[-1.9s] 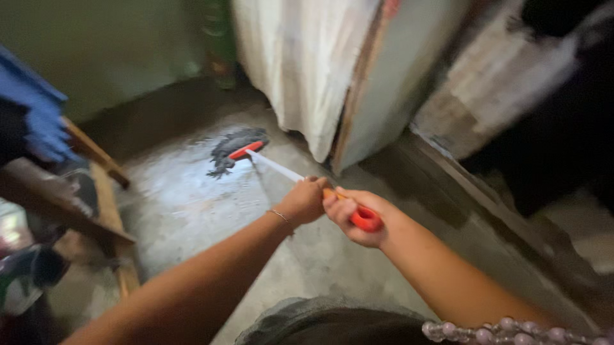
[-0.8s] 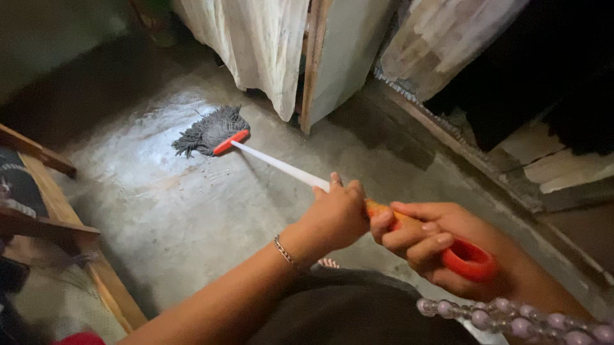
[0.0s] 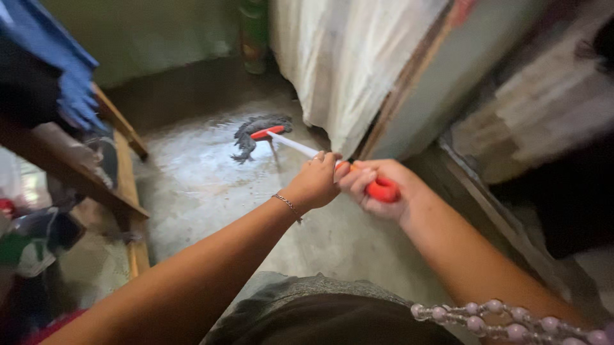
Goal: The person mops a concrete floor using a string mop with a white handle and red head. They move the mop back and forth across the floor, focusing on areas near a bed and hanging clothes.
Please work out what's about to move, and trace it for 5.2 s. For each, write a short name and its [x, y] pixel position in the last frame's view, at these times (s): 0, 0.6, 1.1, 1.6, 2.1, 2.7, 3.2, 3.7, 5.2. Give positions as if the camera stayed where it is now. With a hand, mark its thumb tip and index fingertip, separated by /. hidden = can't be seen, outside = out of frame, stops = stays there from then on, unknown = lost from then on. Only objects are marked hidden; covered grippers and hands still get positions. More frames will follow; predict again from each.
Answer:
string mop with white handle and red head: [295, 146] [302, 151] [346, 176] [379, 230] [400, 233] [367, 167] [359, 166] [390, 196] [391, 187]
left hand: [341, 179]/[338, 156] [337, 205]/[344, 174] [401, 235]/[406, 218] [461, 310]/[466, 291] [471, 311]/[487, 284] [418, 224]/[428, 205] [384, 211]/[390, 200] [435, 243]/[427, 229] [441, 230]/[440, 217]
right hand: [353, 163]/[342, 164] [354, 178]/[347, 183] [421, 226]/[411, 236] [486, 304]/[470, 312] [489, 300]/[485, 322] [428, 209]/[422, 217] [403, 202]/[399, 211] [457, 236]/[451, 246] [473, 224]/[463, 233]

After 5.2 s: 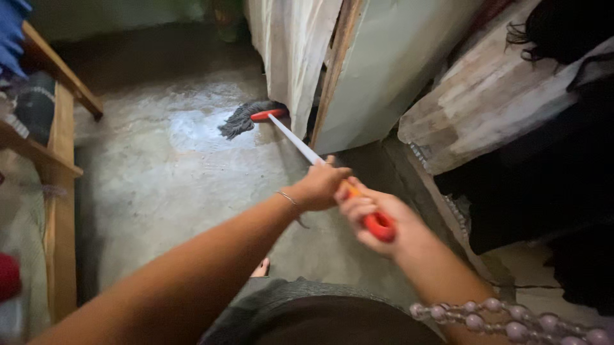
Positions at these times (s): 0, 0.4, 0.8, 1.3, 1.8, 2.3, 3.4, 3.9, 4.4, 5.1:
string mop with white handle and red head: [296, 141] [297, 149] [295, 130] [309, 152] [322, 155] [316, 152] [327, 165] [332, 157] [346, 172] [341, 174]
left hand: [345, 190]/[348, 178] [353, 207]/[352, 199] [345, 183]/[349, 176] [379, 222]/[374, 209] [387, 232]/[383, 217] [369, 221]/[369, 201] [389, 238]/[396, 223] [374, 226]/[381, 213] [415, 241]/[417, 227] [409, 243]/[413, 226]
right hand: [356, 177]/[345, 184] [373, 191]/[361, 187] [351, 165]/[344, 165] [406, 208]/[390, 203] [419, 223]/[409, 228] [394, 210]/[375, 217] [451, 249]/[419, 251] [410, 229]/[387, 233] [471, 254]/[442, 252] [459, 249]/[439, 255]

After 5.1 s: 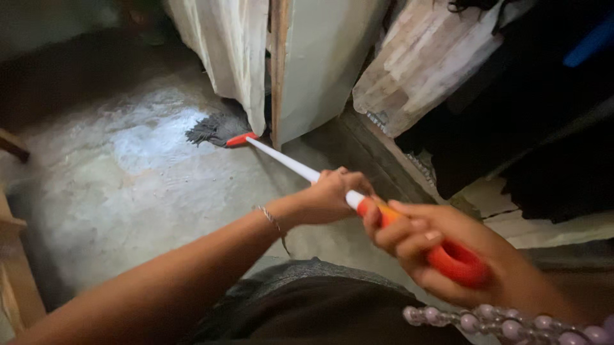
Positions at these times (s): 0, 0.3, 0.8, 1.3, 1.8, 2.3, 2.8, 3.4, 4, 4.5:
string mop with white handle and red head: [285, 160] [273, 144] [277, 147] [284, 159] [292, 145] [302, 152] [319, 165] [334, 164] [328, 166] [304, 151]
left hand: [365, 212]/[366, 196] [334, 192]/[340, 178] [336, 196]/[338, 185] [356, 214]/[348, 201] [341, 197]/[348, 182] [361, 210]/[356, 195] [381, 231]/[375, 214] [396, 232]/[395, 220] [393, 214]/[399, 204] [354, 192]/[353, 188]
right hand: [401, 206]/[383, 216] [351, 179]/[331, 185] [362, 190]/[348, 199] [394, 206]/[376, 217] [374, 183]/[355, 191] [395, 206]/[372, 211] [436, 228]/[407, 236] [482, 239]/[451, 245] [472, 224]/[441, 215] [397, 198]/[380, 200]

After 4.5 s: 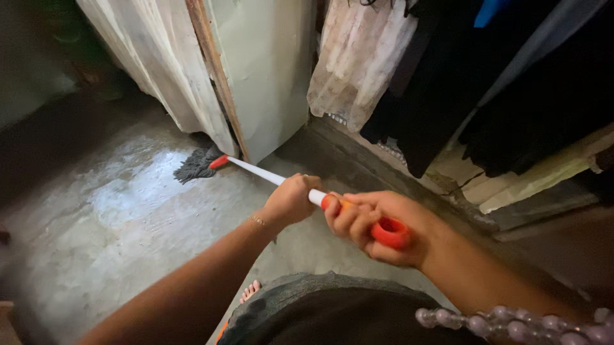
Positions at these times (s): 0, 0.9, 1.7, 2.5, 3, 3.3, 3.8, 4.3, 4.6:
string mop with white handle and red head: [260, 172] [234, 183] [205, 177] [201, 178] [209, 179] [180, 179] [173, 183] [193, 193] [194, 182]
left hand: [322, 199]/[320, 195] [301, 211]/[297, 204] [254, 216]/[248, 210] [266, 208]/[261, 202] [291, 202]/[279, 197] [244, 211]/[238, 204] [247, 188]/[237, 177] [276, 221]/[267, 217] [272, 207]/[265, 204]
right hand: [352, 196]/[336, 202] [314, 204]/[304, 213] [254, 216]/[252, 229] [265, 204]/[265, 218] [309, 189]/[317, 198] [243, 208]/[235, 218] [252, 172]/[247, 179] [302, 213]/[302, 227] [284, 197]/[274, 209]

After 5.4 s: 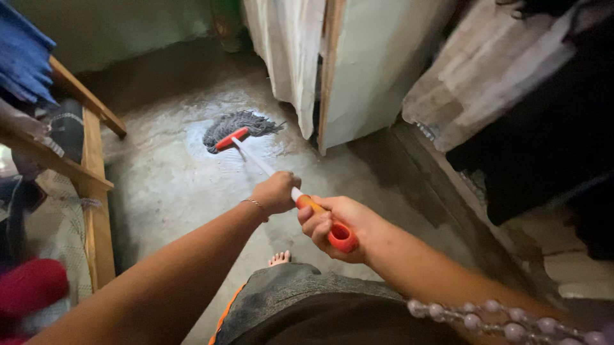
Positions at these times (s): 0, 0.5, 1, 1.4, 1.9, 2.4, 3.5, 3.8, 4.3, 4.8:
string mop with white handle and red head: [256, 160] [256, 157] [257, 167] [206, 149] [209, 156] [228, 165] [218, 170] [224, 171] [189, 156] [197, 176]
left hand: [302, 202]/[296, 194] [302, 203]/[294, 197] [318, 218]/[314, 212] [255, 188]/[252, 183] [262, 188]/[256, 181] [266, 212]/[266, 199] [252, 199]/[257, 164] [217, 210]/[221, 174] [212, 204]/[208, 167] [273, 214]/[273, 188]
right hand: [313, 196]/[308, 206] [310, 203]/[305, 213] [340, 224]/[349, 244] [248, 183]/[242, 194] [242, 183]/[245, 196] [266, 209]/[264, 221] [275, 194]/[265, 207] [318, 174]/[330, 183] [216, 189]/[222, 189] [296, 212]/[282, 187]

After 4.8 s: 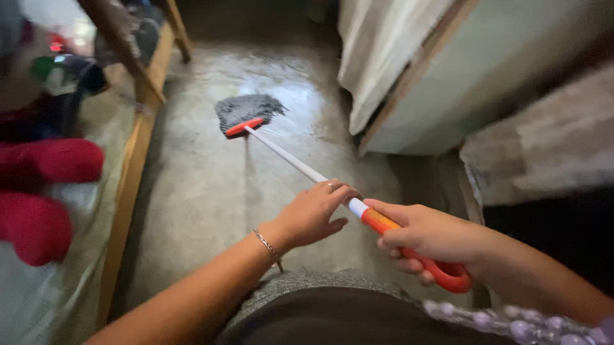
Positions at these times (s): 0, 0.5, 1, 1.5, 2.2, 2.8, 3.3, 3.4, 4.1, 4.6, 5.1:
string mop with white handle and red head: [292, 159] [300, 150] [287, 141] [311, 173] [290, 173] [263, 160] [279, 154] [263, 150] [268, 164] [248, 170] [243, 164]
left hand: [342, 225]/[353, 199] [345, 204]/[339, 168] [332, 203]/[314, 161] [296, 214]/[282, 173] [281, 219]/[268, 183] [286, 223]/[273, 192] [277, 217]/[264, 191] [276, 214]/[261, 189] [310, 207]/[311, 191] [299, 201]/[296, 189] [298, 202]/[293, 182]
right hand: [382, 240]/[366, 203] [344, 198]/[344, 202] [325, 183]/[320, 173] [404, 247]/[387, 211] [359, 235]/[345, 202] [302, 217]/[298, 186] [310, 188]/[310, 185] [293, 196]/[293, 186] [317, 229]/[308, 217] [297, 225]/[299, 214] [294, 219]/[284, 203]

